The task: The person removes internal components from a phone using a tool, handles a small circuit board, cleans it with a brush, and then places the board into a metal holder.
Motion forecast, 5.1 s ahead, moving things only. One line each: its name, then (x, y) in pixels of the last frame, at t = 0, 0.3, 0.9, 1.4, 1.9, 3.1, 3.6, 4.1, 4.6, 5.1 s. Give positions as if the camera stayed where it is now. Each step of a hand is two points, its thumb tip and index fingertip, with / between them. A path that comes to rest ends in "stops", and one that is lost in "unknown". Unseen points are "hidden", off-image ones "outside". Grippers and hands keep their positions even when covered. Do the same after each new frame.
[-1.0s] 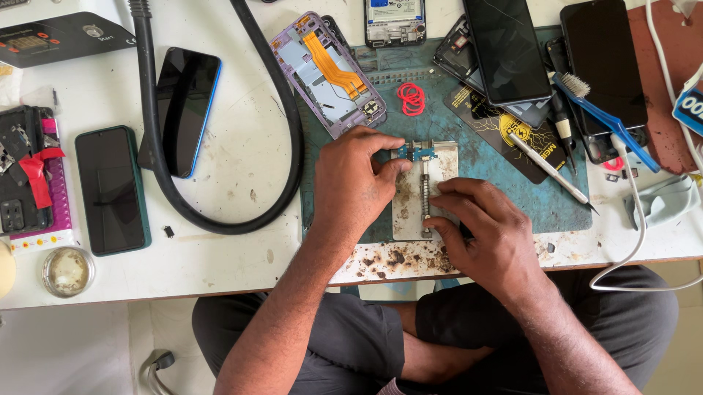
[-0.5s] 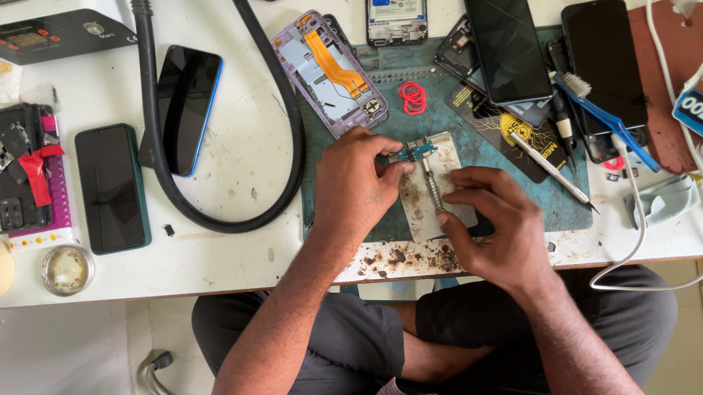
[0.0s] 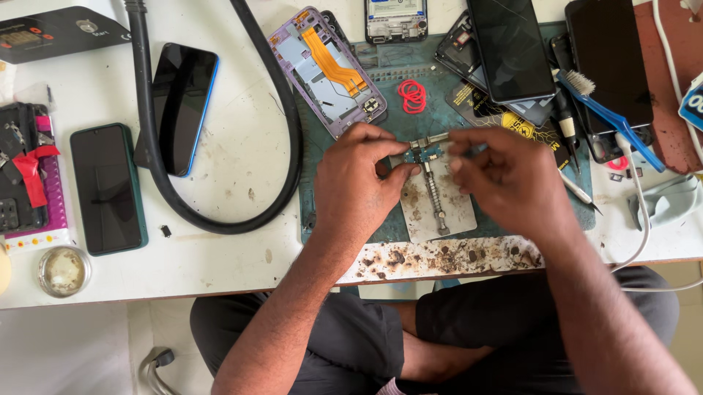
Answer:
small blue circuit board: (420, 156) (422, 152) (425, 152) (433, 153) stops
left hand: (418, 169)/(405, 148) (420, 170)/(406, 148) (419, 170)/(403, 148) (417, 174)/(402, 146) (420, 171)/(406, 144) (420, 168)/(407, 145) (420, 166)/(406, 144) (419, 162)/(405, 144) (416, 159)/(405, 141) (405, 153)/(404, 141)
right hand: (454, 168)/(454, 139) (444, 160)/(441, 139) (440, 163)/(440, 139) (450, 162)/(451, 141) (449, 159)/(450, 138) (449, 159)/(450, 137) (448, 157)/(449, 135) (456, 169)/(459, 145) (447, 165)/(445, 138) (448, 157)/(442, 137)

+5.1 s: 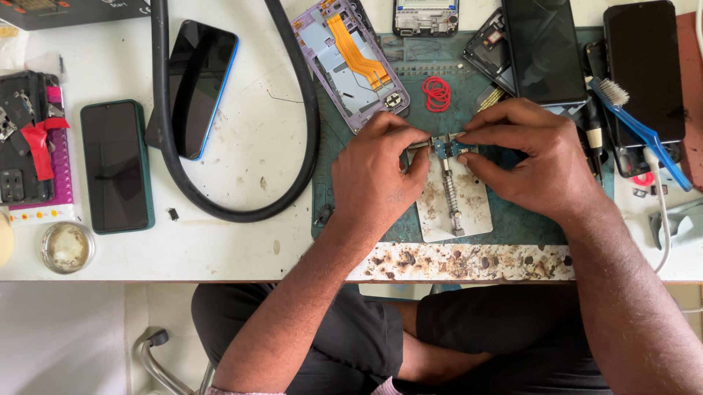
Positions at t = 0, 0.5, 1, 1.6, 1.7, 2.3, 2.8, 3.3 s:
left hand: (424, 152)/(424, 139) (426, 152)/(424, 141) (426, 153)/(425, 142) (436, 167)/(427, 143) (435, 168)/(428, 144) (434, 168)/(428, 148) (434, 167)/(428, 139) (427, 153)/(428, 143)

